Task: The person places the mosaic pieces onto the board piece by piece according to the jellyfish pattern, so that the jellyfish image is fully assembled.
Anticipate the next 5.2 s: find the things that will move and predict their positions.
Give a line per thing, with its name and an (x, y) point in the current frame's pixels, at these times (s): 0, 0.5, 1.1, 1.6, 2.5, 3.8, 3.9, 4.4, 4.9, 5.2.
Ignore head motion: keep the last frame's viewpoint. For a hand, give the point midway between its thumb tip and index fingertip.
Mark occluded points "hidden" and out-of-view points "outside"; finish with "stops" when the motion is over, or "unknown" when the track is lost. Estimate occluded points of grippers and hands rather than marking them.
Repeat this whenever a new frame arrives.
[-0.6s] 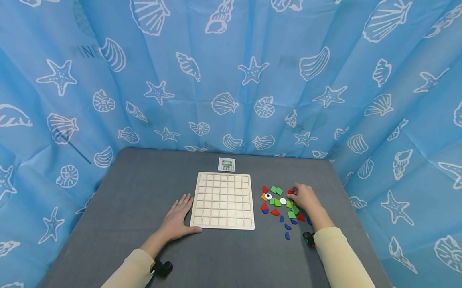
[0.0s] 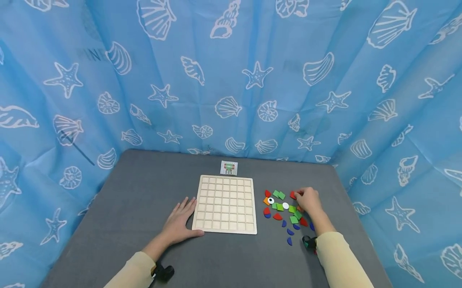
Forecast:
red quarter-circle tile: (293, 195) (291, 195) (291, 192) (280, 186) (246, 185) (240, 189) stops
right hand: (299, 194) (295, 197) (292, 196) (282, 187) (248, 186) (246, 185) (250, 184) (274, 187) (287, 196) (286, 197)

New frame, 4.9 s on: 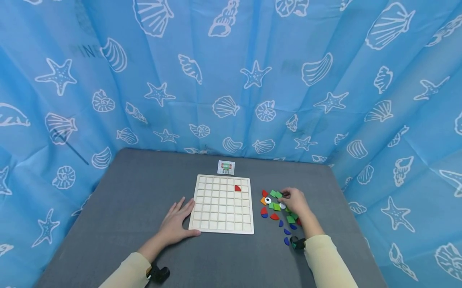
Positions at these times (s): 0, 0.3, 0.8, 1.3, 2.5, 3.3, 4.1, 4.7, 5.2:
green square tile: (279, 195) (279, 195) (278, 193) (268, 185) (234, 184) (230, 188) stops
right hand: (284, 196) (284, 197) (282, 195) (273, 187) (238, 184) (233, 188) (253, 183) (275, 196) (280, 207)

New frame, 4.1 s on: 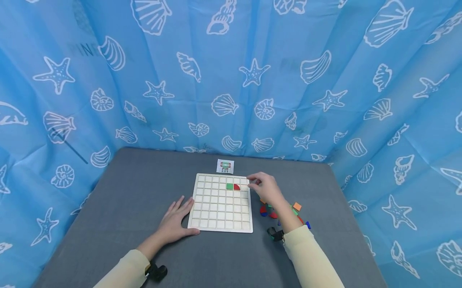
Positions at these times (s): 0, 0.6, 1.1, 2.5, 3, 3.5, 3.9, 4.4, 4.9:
lime green square tile: (276, 206) (276, 206) (275, 205) (253, 186) (243, 185) (231, 183) (224, 185) stops
right hand: (252, 182) (275, 194) (280, 205) (256, 188) (246, 186) (234, 184) (228, 185) (225, 186) (227, 181)

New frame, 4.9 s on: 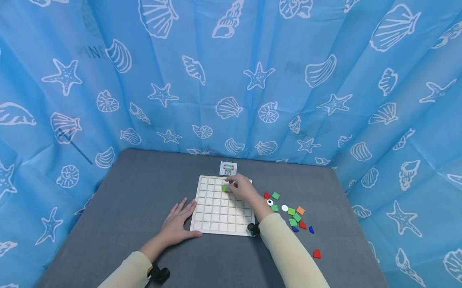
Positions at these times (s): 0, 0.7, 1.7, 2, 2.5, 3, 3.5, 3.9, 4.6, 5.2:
green square tile: (276, 195) (276, 195) (276, 195) (276, 196) (274, 192) (260, 184) (245, 181) (232, 183) (219, 189) (218, 188)
right hand: (230, 184) (247, 187) (280, 195) (280, 196) (278, 193) (264, 185) (248, 182) (236, 184) (222, 189) (222, 189)

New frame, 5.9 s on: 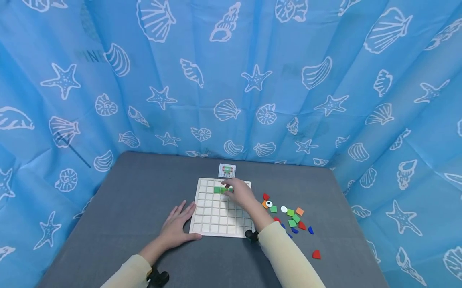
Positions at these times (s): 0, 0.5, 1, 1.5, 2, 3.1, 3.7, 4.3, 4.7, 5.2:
red quarter-circle tile: (266, 197) (266, 197) (266, 197) (266, 198) (268, 197) (241, 188) (224, 185) (212, 188) stops
right hand: (227, 189) (251, 192) (270, 194) (271, 199) (274, 199) (246, 188) (228, 185) (216, 189) stops

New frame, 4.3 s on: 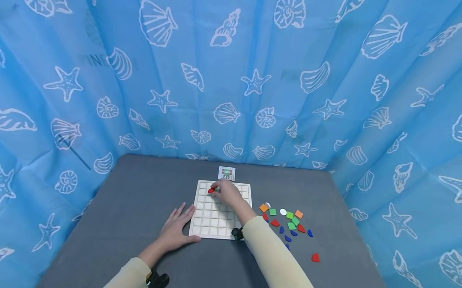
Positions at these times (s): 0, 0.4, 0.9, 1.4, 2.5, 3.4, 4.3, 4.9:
orange square tile: (263, 208) (263, 208) (263, 208) (263, 208) hidden (263, 207) (251, 195) (240, 196)
right hand: (215, 191) (213, 194) (214, 193) (215, 189) (240, 200) (268, 209) (255, 197) (244, 198)

